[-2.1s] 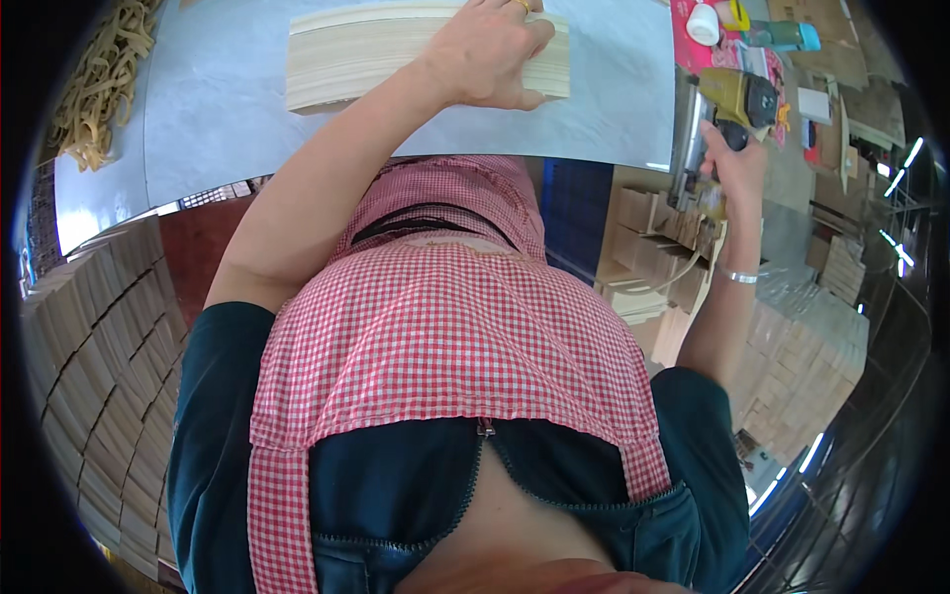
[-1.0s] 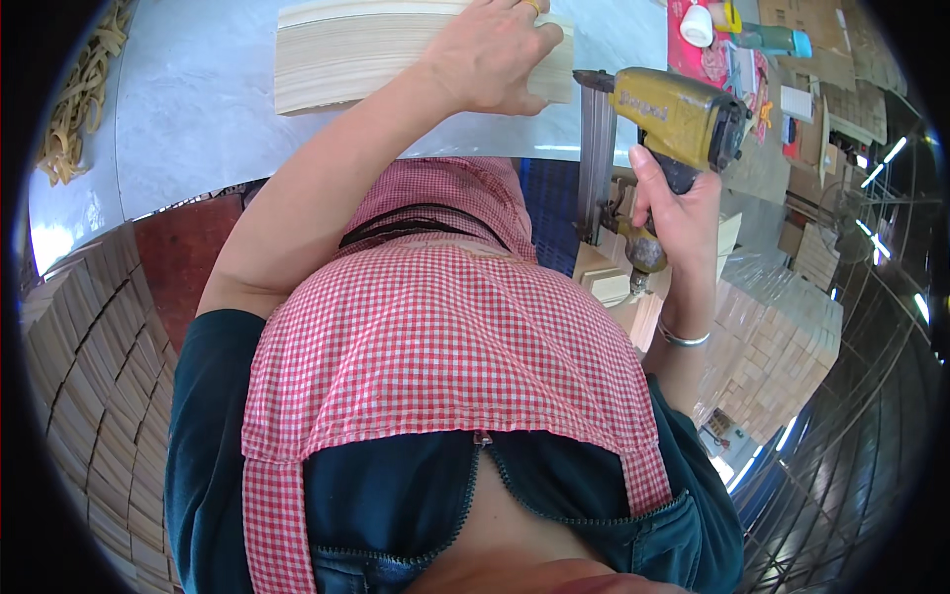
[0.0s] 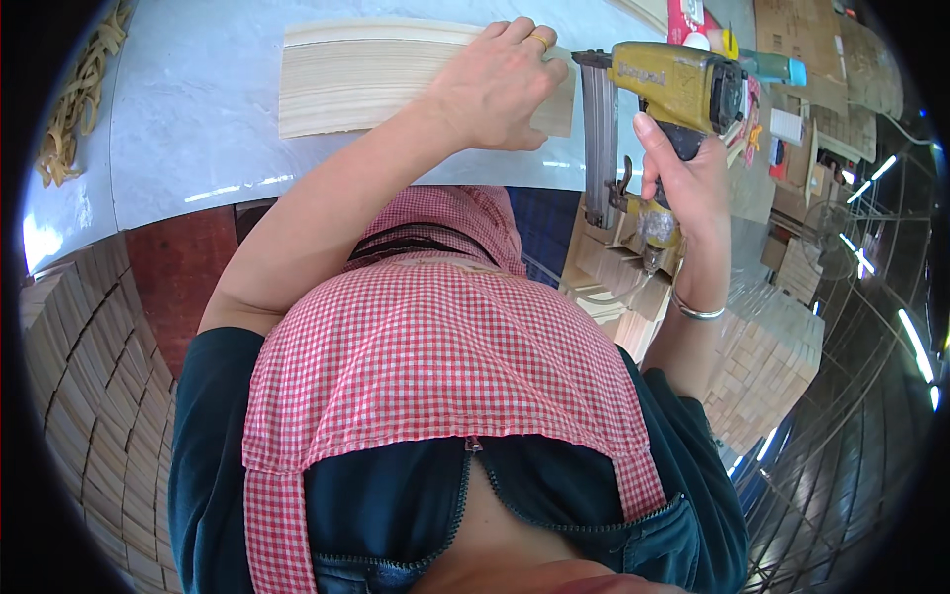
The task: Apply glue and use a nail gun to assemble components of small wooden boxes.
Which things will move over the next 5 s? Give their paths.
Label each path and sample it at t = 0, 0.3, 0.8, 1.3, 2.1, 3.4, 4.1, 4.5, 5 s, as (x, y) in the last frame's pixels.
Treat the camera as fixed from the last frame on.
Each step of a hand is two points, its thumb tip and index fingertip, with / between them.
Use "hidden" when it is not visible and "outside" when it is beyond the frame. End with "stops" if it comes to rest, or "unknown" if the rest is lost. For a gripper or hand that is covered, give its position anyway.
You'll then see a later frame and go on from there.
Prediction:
light wooden box: (419, 80) (417, 80) (439, 79) (498, 66) (506, 71) (529, 58) (506, 73) (506, 74) (518, 77)
yellow pneumatic nail gun: (663, 104) (660, 97) (681, 120) (644, 162) (651, 166) (636, 132) (625, 86) (621, 45) (655, 55)
left hand: (531, 111)/(537, 73) (532, 109)/(544, 69) (402, 95)/(417, 31) (449, 103)/(441, 48) (452, 115)/(445, 58) (495, 107)/(481, 47) (471, 118)/(461, 52) (463, 122)/(450, 63) (457, 136)/(457, 48)
right hand: (639, 123)/(639, 143) (637, 112)/(639, 134) (655, 137)/(655, 158) (622, 191)/(626, 208) (620, 188)/(620, 201) (604, 178)/(609, 180) (596, 128)/(612, 139) (594, 79)/(611, 90) (629, 86)/(639, 103)

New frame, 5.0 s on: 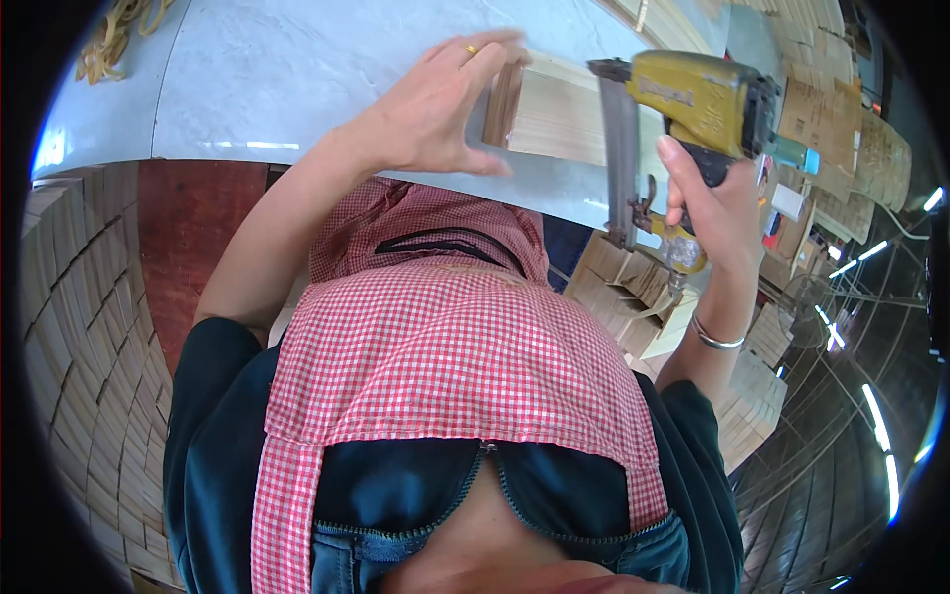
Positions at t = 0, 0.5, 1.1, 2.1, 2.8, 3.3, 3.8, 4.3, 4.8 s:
light wooden box: (564, 111) (588, 121) (594, 121) (425, 5) (426, 44) hidden hidden hidden hidden
yellow pneumatic nail gun: (689, 122) (694, 132) (699, 142) (712, 235) hidden hidden hidden hidden hidden
left hand: (494, 151)/(519, 71) (552, 142)/(586, 82) (564, 135)/(594, 86) (362, 16)/(381, 12) (372, 158)/(377, 145) unknown

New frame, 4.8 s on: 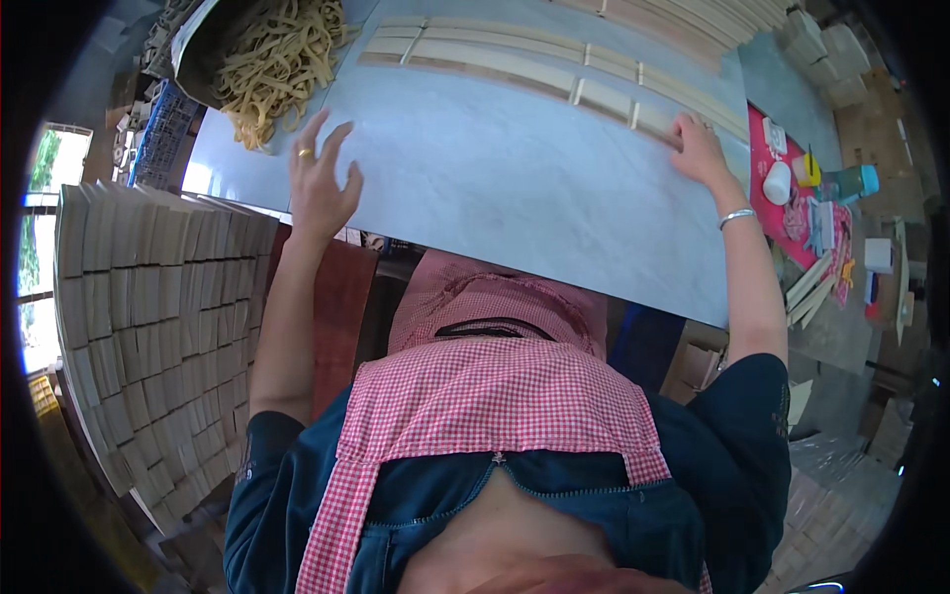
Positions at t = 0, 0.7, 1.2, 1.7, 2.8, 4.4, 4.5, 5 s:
rectangular frame of wooden slats: (534, 82) (583, 55) (560, 136) (549, 168) (551, 172) (541, 188) (540, 185) (572, 184)
left hand: (347, 166)/(349, 125) (408, 99)/(415, 90) (447, 145)/(467, 128) (457, 129)/(471, 119) (440, 207)/(453, 125) (440, 210)/(450, 125) (438, 215)/(449, 130) (480, 215)/(490, 126)
right hand: (683, 152)/(678, 126) (706, 163)/(711, 154) (625, 184)/(620, 174) (581, 216)/(597, 209) (662, 198)/(673, 217) (616, 265)/(634, 190) (620, 255)/(642, 183) (657, 256)/(672, 186)

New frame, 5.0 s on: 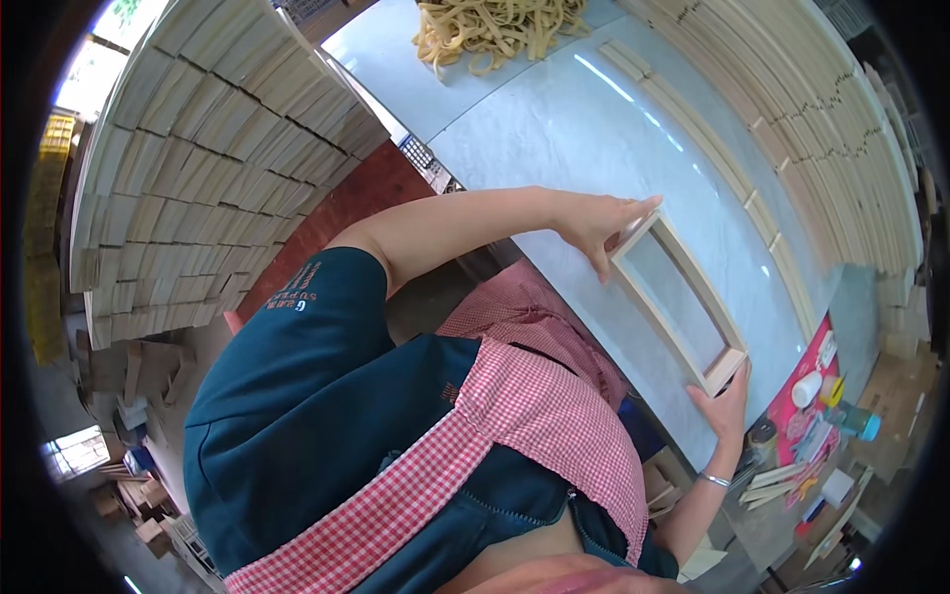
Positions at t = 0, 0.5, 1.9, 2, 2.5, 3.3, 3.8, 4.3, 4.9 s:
tan rubber band: hidden (499, 72) (682, 284) (675, 292) (651, 317) (659, 314) (659, 317) (661, 315) (635, 322)
left hand: (601, 279)/(654, 212) (499, 105)/(497, 92) (586, 254)/(619, 204) (590, 251)/(612, 210) (592, 245)/(591, 233) (613, 234)/(610, 234) (623, 236)/(622, 233) (631, 231)/(628, 230) (596, 238)/(596, 233)
right hand: (693, 392)/(739, 347) (701, 419)/(739, 393) (697, 397)/(730, 389) (697, 395)/(724, 394) (701, 385)/(705, 387) (720, 370)/(745, 356) (713, 394)/(720, 381) (727, 389)/(734, 372) (725, 386)/(714, 376)

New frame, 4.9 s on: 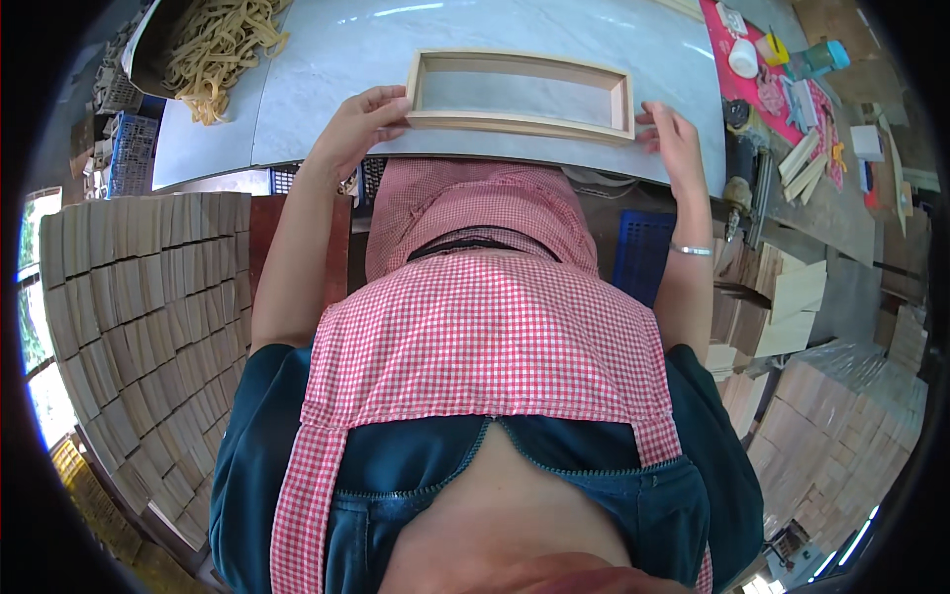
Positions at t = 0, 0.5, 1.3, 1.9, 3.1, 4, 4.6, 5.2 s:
rectangular frame of wooden slats: (521, 94) (513, 74) (513, 73) (509, 82) (512, 66) stops
tan rubber band: (520, 128) (512, 108) (511, 108) (500, 126) (509, 102) stops
white glue bottle with red nozzle: (744, 56) (744, 56) (744, 56) (744, 56) (623, 49) (481, 51) (489, 17) (598, 40)
left hand: (406, 97)/(411, 96) (401, 92)/(405, 81) (403, 68)/(413, 35) (394, 79)/(413, 56) (398, 115)/(404, 105) (347, 106)/(340, 96) (336, 102)/(336, 112) (324, 102)/(330, 116)
right hand: (653, 104)/(638, 108) (629, 114)/(621, 105) (631, 84)/(623, 65) (609, 82)/(601, 73) (632, 57)/(654, 45) (475, 68)/(504, 21) (478, 28)/outside (589, 46)/(630, 26)

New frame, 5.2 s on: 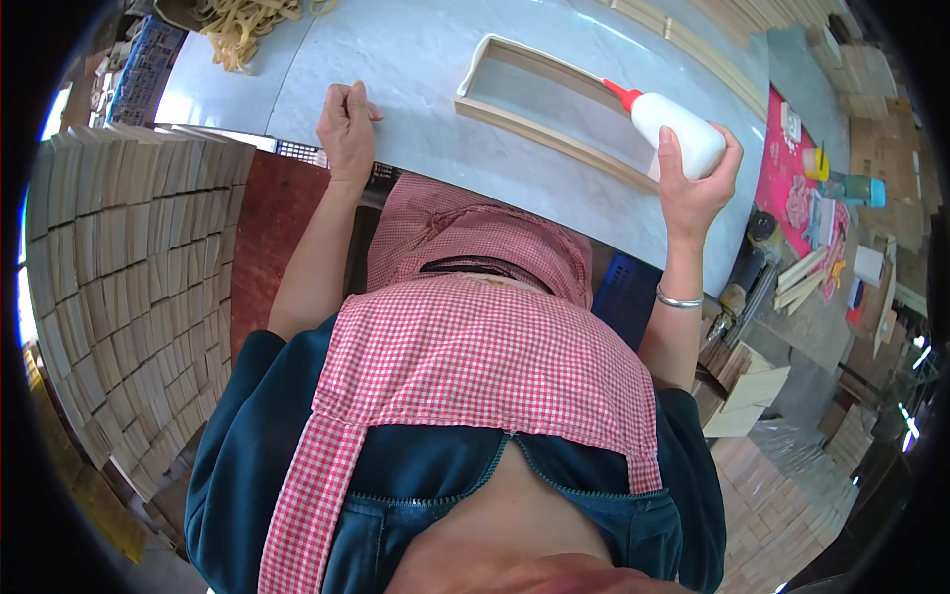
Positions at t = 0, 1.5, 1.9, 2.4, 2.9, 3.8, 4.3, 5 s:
white glue bottle with red nozzle: (674, 132) (687, 216) (558, 132) (631, 180) (697, 235) (795, 177) (779, 176) (779, 176)
left hand: (361, 87)/(364, 103) (363, 85)/(365, 95) (361, 82)/(370, 103) (367, 79)/(370, 113) (361, 81)/(361, 111) (342, 91)/(355, 104) (336, 75)/(338, 102) (324, 51)/(333, 71)
right hand: (661, 131)/(708, 125) (678, 219)/(714, 210) (544, 140)/(596, 112) (622, 182)/(669, 167) (694, 236)/(728, 235) (792, 179)/(808, 198) (792, 237)/(794, 246) (621, 389)/(613, 406)

